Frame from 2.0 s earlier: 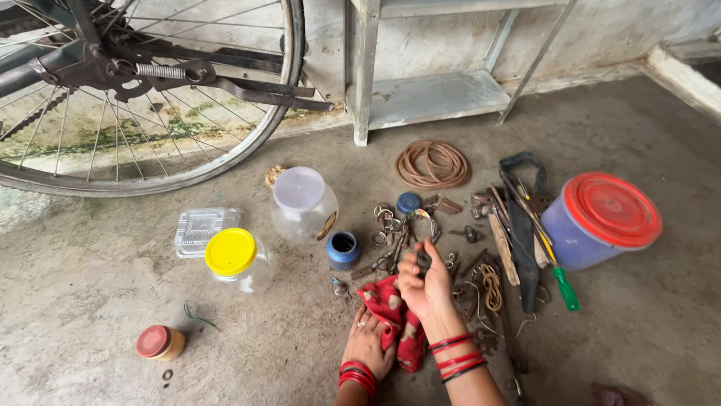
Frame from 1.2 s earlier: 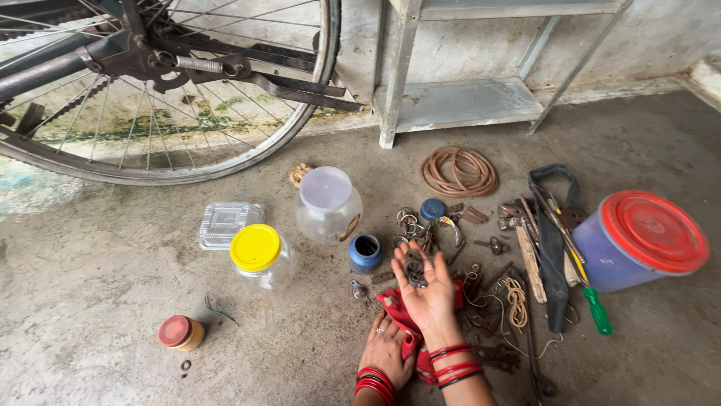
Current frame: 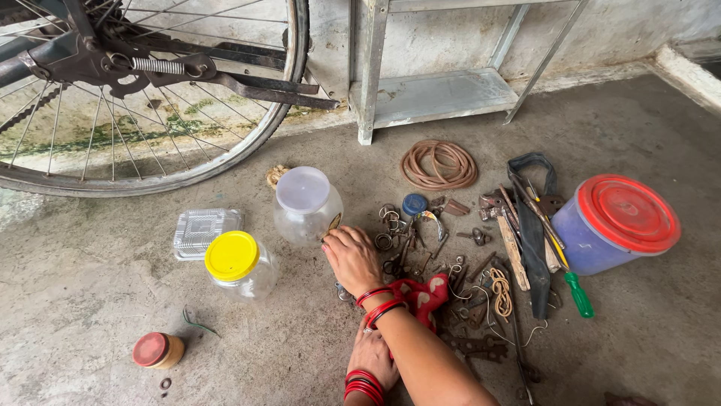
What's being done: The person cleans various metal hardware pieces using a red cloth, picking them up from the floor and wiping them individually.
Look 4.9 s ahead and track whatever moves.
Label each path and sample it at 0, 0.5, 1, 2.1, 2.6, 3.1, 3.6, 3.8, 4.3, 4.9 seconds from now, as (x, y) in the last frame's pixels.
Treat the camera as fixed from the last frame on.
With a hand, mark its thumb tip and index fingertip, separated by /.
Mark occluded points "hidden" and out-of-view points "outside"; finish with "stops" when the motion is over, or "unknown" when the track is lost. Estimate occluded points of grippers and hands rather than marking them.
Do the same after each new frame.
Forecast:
red cloth with heart pattern: (419, 298) (413, 307) (424, 302) (421, 304) (416, 342) (423, 321) (419, 323) (412, 329) (364, 322) outside
small blue jar: (347, 256) (347, 256) (349, 255) (326, 284) stops
rounded metal fitting: (341, 292) (341, 292) (341, 292) (355, 295) (400, 274) hidden hidden hidden hidden hidden
left hand: (404, 352)/(401, 330) (401, 352)/(398, 329) (406, 353)/(400, 321) (407, 352)/(402, 325) (399, 355)/(399, 309) (402, 356)/(400, 309) (403, 338)/(387, 299) (407, 348)/(382, 300) (373, 315)/(360, 301) outside/(409, 389)
right hand: (324, 245)/(327, 238) (367, 204)/(347, 209) (336, 273)/(345, 237) (350, 303)/(356, 290) (407, 284)/(411, 277) (460, 267)/(466, 260) (446, 296)/(452, 301) (411, 294)/(410, 294) (447, 342)/(438, 335) (511, 309)/(505, 301)

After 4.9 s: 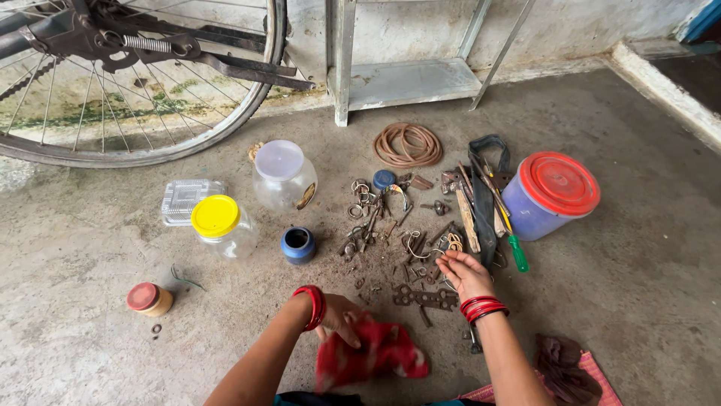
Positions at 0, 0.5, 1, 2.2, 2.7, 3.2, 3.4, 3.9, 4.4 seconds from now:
red cloth with heart pattern: (370, 353) (373, 337) stops
curved colorful printed strip: (401, 193) (401, 193) (401, 193) (369, 205) (361, 199) (340, 236) (334, 233) (333, 232) hidden
left hand: (354, 344)/(360, 322) (364, 294)/(340, 258) (356, 281)/(337, 250) (355, 279)/(338, 251) (355, 278)/(338, 250) (355, 281)/(338, 258) (351, 278)/(336, 258) (332, 267)/(329, 249) (267, 172)/(273, 163)
right hand: (453, 262)/(448, 255) (432, 269)/(427, 259) (381, 223)/(382, 215) (372, 218)/(378, 216) (366, 204)/(371, 207) (364, 239)/(365, 228) (389, 247)/(391, 229) (395, 305)/(391, 285) (404, 288)/(403, 271)

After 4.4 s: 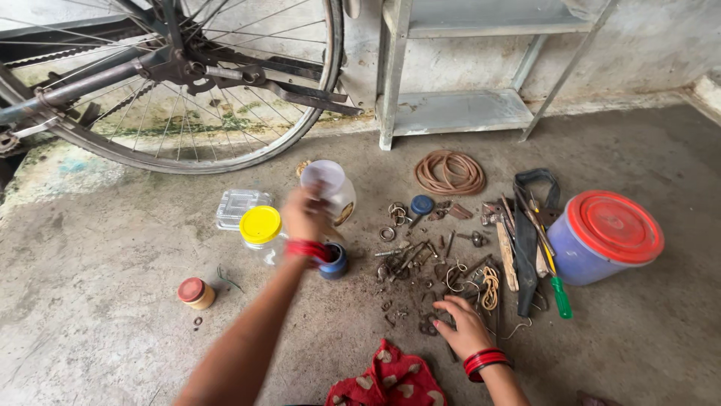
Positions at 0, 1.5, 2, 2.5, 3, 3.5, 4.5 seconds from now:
left hand: (313, 194)/(318, 185) (406, 247)/(415, 232) (407, 230)/(410, 230) (418, 232)/(420, 233) (413, 239)/(413, 237) (422, 260)/(416, 257) (417, 269)/(411, 267)
right hand: (436, 322)/(437, 304) (427, 332)/(431, 312) (429, 330)/(434, 313) (430, 329)/(436, 314) (444, 292)/(446, 275) (452, 293)/(454, 279) (452, 304)/(457, 283)

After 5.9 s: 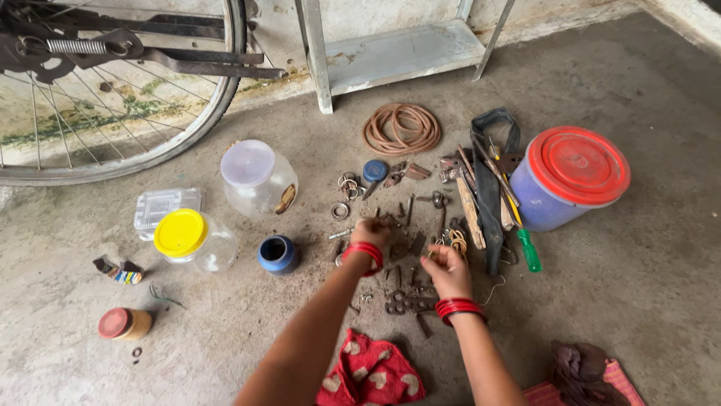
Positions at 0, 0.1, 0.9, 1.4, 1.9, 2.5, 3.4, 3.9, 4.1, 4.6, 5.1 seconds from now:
handful of small screws and washers: (433, 255) (434, 250) (401, 268) (379, 281) (392, 279) (349, 249) (301, 248) (273, 247) (273, 247) hidden hidden
left hand: (387, 229)/(386, 223) (381, 223)/(382, 221) (368, 236)/(366, 235) (350, 295)/(346, 280) (330, 245)/(336, 247) (340, 231)/(350, 233) (299, 257)/(289, 232) (386, 267)/(401, 245) (386, 270)/(390, 254) (317, 233)/(316, 233) (342, 269)/(335, 246)
right hand: (425, 258)/(427, 251) (432, 253)/(430, 245) (386, 282)/(388, 268) (382, 278)/(373, 277) (385, 272)/(382, 272) (394, 256)/(378, 233) (460, 228)/(445, 217) (411, 284)/(411, 267) (415, 274)/(418, 265) (393, 269)/(394, 249) (403, 272)/(402, 255)

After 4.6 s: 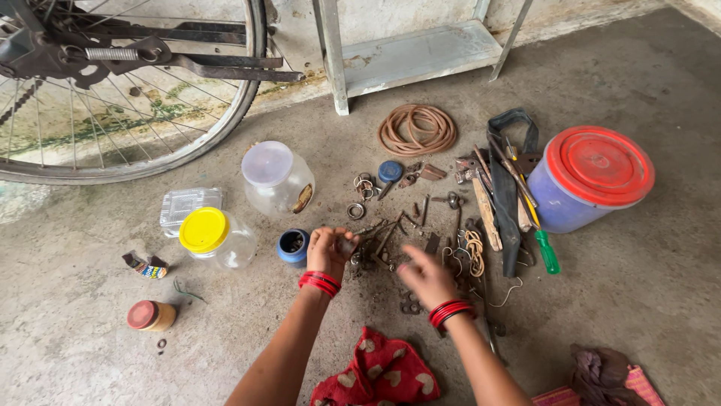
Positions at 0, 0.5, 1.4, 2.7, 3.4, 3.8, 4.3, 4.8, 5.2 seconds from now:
small blue jar: (294, 247) (294, 247) (294, 247) (294, 247) (294, 247) (292, 246) (248, 281) (242, 290) (242, 290)
round blue lid: (390, 171) (390, 171) (390, 171) (390, 171) (354, 189) (311, 215) stops
bunch of thin wire rings: (365, 186) (365, 186) (365, 186) (365, 186) (365, 186) (365, 186) (365, 186) (370, 189) (410, 211)
left hand: (333, 232)/(332, 232) (357, 268)/(351, 246) (370, 263)/(361, 268) (362, 260)/(358, 267) (360, 262)/(357, 267) (368, 273)/(361, 270) (367, 263)/(364, 264) (360, 263)/(358, 265) (360, 263)/(359, 266)
right hand: (407, 268)/(408, 248) (416, 272)/(416, 255) (411, 248)/(409, 245) (421, 183)/(419, 182) (345, 203)/(339, 184) (300, 255)/(286, 209) (250, 299)/(240, 259) (376, 187)/(371, 178) (417, 206)/(418, 197)

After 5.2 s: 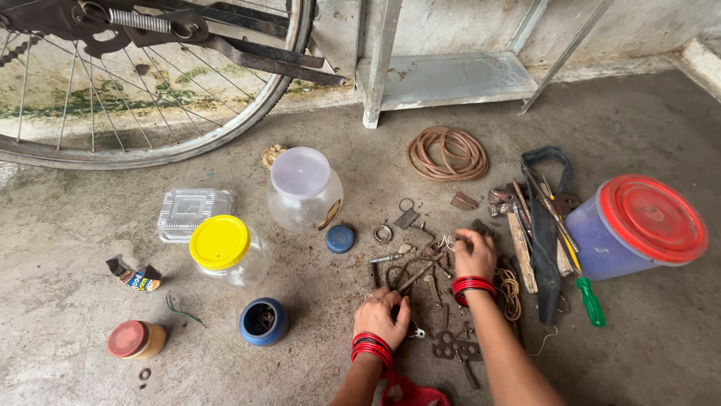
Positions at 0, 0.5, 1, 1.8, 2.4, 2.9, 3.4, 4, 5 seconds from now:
red cloth with heart pattern: (412, 392) (412, 392) (412, 392) (387, 371) (544, 223) (461, 179) (406, 217) (408, 234) (458, 271)
thick metal ring: (383, 233) (383, 232) (426, 250) (432, 220) (476, 237) (453, 244) hidden hidden (429, 258)
left hand: (405, 301)/(400, 303) (405, 301)/(400, 301) (394, 281)/(392, 280) (428, 224)/(432, 211) (478, 227)/(491, 224) (440, 245)/(461, 231) (412, 246)/(433, 236) (399, 239)/(416, 226) (414, 255)/(429, 231)
right hand: (458, 240)/(459, 230) (380, 238)/(387, 224) (438, 250)/(436, 239) (410, 385)/(401, 372) (566, 293)/(567, 264) (475, 224)/(469, 219) (434, 251)/(431, 225) (403, 297)/(405, 271) (474, 279)/(472, 259)

